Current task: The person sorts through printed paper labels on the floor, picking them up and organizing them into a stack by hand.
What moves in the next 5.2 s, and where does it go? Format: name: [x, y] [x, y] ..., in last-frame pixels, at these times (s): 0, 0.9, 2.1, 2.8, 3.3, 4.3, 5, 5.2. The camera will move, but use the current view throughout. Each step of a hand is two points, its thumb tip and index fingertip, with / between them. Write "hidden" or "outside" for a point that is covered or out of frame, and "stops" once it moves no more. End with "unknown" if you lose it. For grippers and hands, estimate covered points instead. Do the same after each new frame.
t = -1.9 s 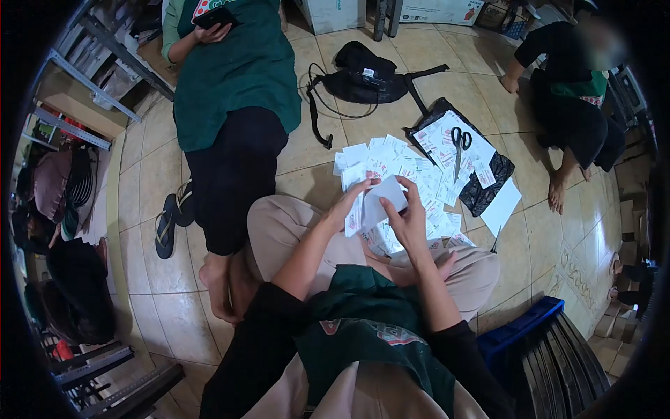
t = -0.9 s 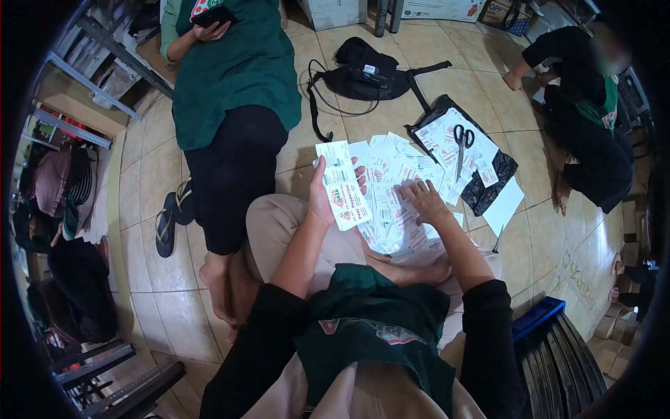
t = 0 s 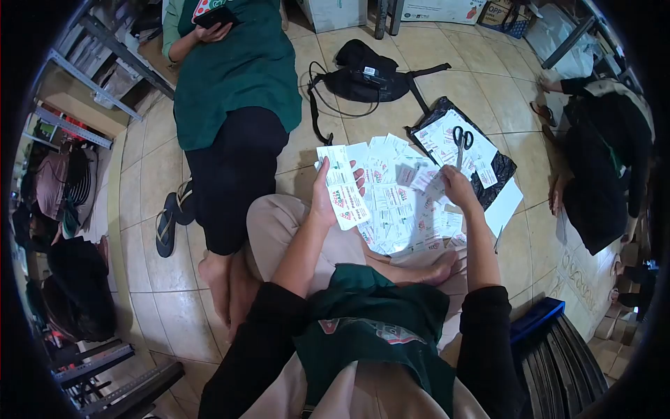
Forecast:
stack of printed paper labels: [342, 186] [343, 188] [341, 189] [340, 188] [339, 188] [366, 214] [373, 270] [368, 241]
white printed paper label: [424, 178] [423, 197] [420, 186] [395, 211] [401, 218] [368, 212] hidden hidden
left hand: [324, 158]/[356, 163] [329, 158]/[356, 165] [326, 159]/[352, 167] [326, 159]/[349, 165] [325, 159]/[349, 165] [360, 171]/[393, 187] [383, 257]/[397, 265] [375, 225]/[392, 227]
right hand: [441, 181]/[440, 178] [423, 199]/[431, 188] [419, 185]/[425, 190] [391, 220]/[404, 202] [404, 217]/[418, 205] [398, 215]/[391, 209] [382, 235]/[375, 232] [412, 200]/[417, 181]

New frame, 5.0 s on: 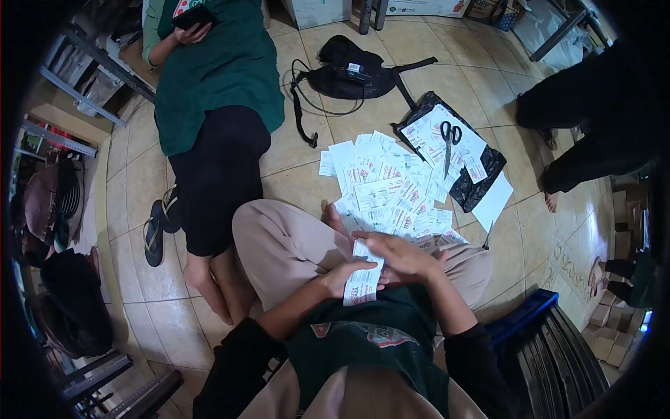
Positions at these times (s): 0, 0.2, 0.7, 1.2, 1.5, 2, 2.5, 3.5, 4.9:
stack of printed paper labels: [363, 273] [357, 245] [323, 184] [321, 183] [321, 184] [322, 184] [322, 185] [322, 185] [345, 205]
white printed paper label: [379, 195] [379, 195] [379, 195] [379, 195] [379, 195] [395, 197] [396, 193] [428, 170] [357, 175]
left hand: [373, 260]/[387, 267] [364, 228]/[381, 229] [316, 157]/[332, 162] [314, 155]/[330, 159] [314, 156]/[329, 160] [315, 155]/[330, 160] [315, 156]/[330, 161] [315, 157]/[330, 162] [339, 161]/[371, 173]
right hand: [371, 239]/[364, 235] [400, 199]/[405, 180] [420, 197]/[424, 188] [422, 194]/[420, 190] [400, 213]/[402, 204] [408, 198]/[414, 190] [395, 209]/[403, 169] [427, 183]/[429, 178] [384, 186]/[382, 179]

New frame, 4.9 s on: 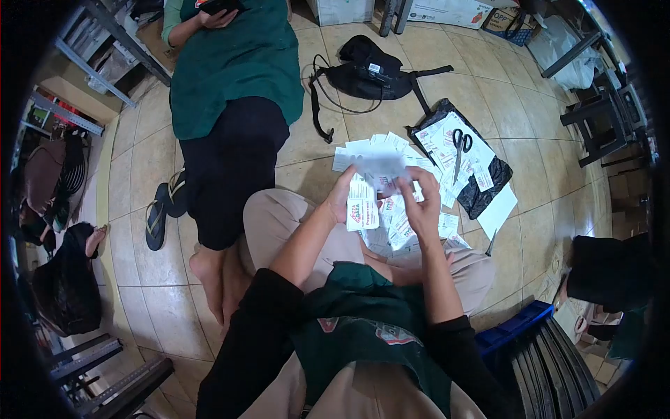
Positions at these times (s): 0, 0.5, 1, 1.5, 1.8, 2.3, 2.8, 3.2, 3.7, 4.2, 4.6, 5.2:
stack of printed paper labels: [361, 201] [362, 190] [345, 179] [396, 217] [460, 182] [460, 117] [358, 157] [344, 165] [345, 162] [347, 166] [352, 170] [343, 169]
white printed paper label: [380, 171] [362, 188] hidden hidden hidden hidden hidden hidden hidden hidden hidden hidden
white printed paper label: hidden hidden [388, 210] [419, 207] hidden hidden hidden hidden hidden hidden hidden hidden
white printed paper label: hidden hidden hidden hidden hidden hidden [374, 215] [404, 178] [394, 183] hidden hidden hidden
white printed paper label: hidden hidden hidden hidden hidden hidden hidden hidden hidden [416, 204] [402, 185] [396, 188]
left hand: [359, 157]/[388, 171] [364, 165]/[385, 169] [330, 149]/[357, 156] [391, 163]/[420, 188] [483, 122]/[492, 156] [494, 116]/[488, 135] [371, 143]/[373, 144] [357, 154]/[358, 155] [358, 152]/[359, 152] [362, 154]/[363, 156] [366, 159]/[371, 165] [353, 158]/[361, 163]
right hand: [402, 185]/[400, 178] [383, 196]/[389, 178] [378, 219]/[400, 200] [432, 207]/[429, 203] [451, 243]/[523, 189] [441, 225]/[514, 148] [361, 229]/[374, 205] [418, 196]/[419, 190] [399, 192]/[390, 183] [429, 211]/[428, 203] [411, 190]/[411, 182] [388, 193]/[407, 172]

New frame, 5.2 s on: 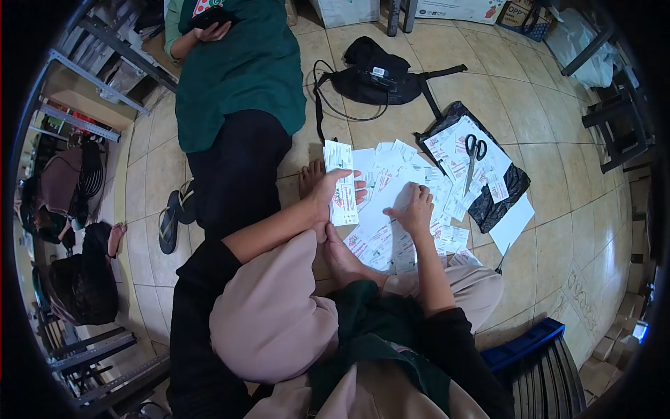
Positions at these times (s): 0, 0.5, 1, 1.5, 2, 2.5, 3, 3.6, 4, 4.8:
stack of printed paper labels: [340, 183] [341, 183] [344, 182] [343, 183] [342, 183] [344, 182] [343, 183] [352, 193] [358, 202] [353, 195]
white printed paper label: hidden hidden hidden hidden [382, 205] [376, 208] [383, 212] [394, 202] [361, 200] hidden
left hand: [349, 172]/[361, 176] [353, 171]/[361, 176] [357, 173]/[362, 177] [356, 174]/[362, 177] [357, 174]/[361, 178] [358, 174]/[362, 178] [356, 173]/[360, 177] [363, 173]/[377, 193] [369, 178]/[381, 191] [371, 182]/[375, 196]
right hand: [391, 206]/[412, 184] [413, 197]/[419, 191] [380, 225]/[373, 197] [380, 225]/[375, 199] [397, 223]/[389, 215] [383, 233]/[371, 206] [387, 235]/[382, 212] [405, 216]/[400, 203] [358, 222]/[361, 195] [427, 242]/[426, 229]

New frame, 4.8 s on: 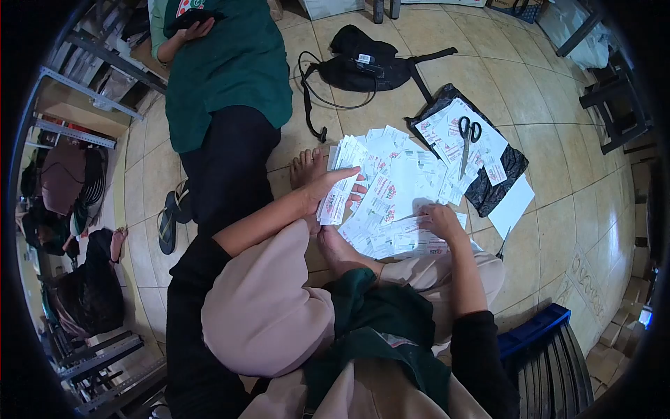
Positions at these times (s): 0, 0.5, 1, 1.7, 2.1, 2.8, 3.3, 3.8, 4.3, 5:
stack of printed paper labels: [341, 182] [339, 181] [337, 178] [341, 174] [340, 165] [354, 186] [347, 176] [341, 172] [344, 171] [352, 189]
white printed paper label: [402, 235] [406, 234] [396, 204] [392, 203] [393, 186] [367, 196] [383, 189] [396, 185] [390, 178] [367, 199]
left hand: [358, 169]/[365, 182] [356, 169]/[363, 180] [340, 170]/[335, 168] [346, 174]/[345, 169] [347, 148]/[367, 157] [365, 176]/[374, 175] [363, 182]/[369, 176] [354, 182]/[350, 168] [347, 185]/[335, 164] [367, 191]/[370, 187]
right hand: [423, 228]/[422, 215] [419, 239]/[418, 227] [407, 211]/[410, 189] [399, 212]/[407, 180] [408, 200]/[410, 189] [380, 198]/[385, 204] [397, 191]/[399, 194] [403, 190]/[404, 180] [416, 196]/[416, 192] [390, 214]/[383, 204]

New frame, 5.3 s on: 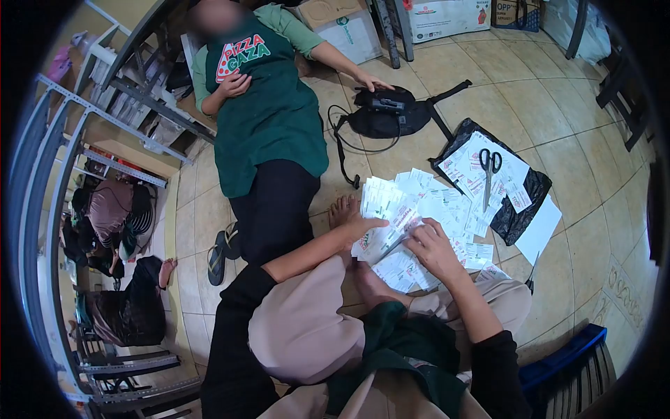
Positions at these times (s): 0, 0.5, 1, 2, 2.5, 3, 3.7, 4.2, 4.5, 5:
stack of printed paper labels: [381, 222] [387, 233] [380, 214] [381, 238] [372, 248] [370, 241] [370, 240] [369, 239] [371, 239] [372, 232]
white printed paper label: hidden hidden hidden hidden [435, 232] [481, 259] [475, 257] stops
left hand: [384, 224]/[384, 214] [392, 237]/[393, 223] [380, 219]/[377, 212] [390, 236]/[403, 241] [385, 244]/[395, 255] [385, 234]/[393, 242] [384, 222]/[398, 235] [382, 226]/[392, 238] [386, 226]/[396, 236] [384, 214]/[397, 228]
right hand: [416, 250]/[410, 242] [413, 250]/[407, 244] [435, 224]/[438, 208] [419, 219]/[425, 214] [440, 247]/[442, 231] [493, 263]/[496, 255] [464, 241]/[461, 237] [400, 244]/[398, 230] [501, 191]/[519, 180] [508, 202]/[518, 200]

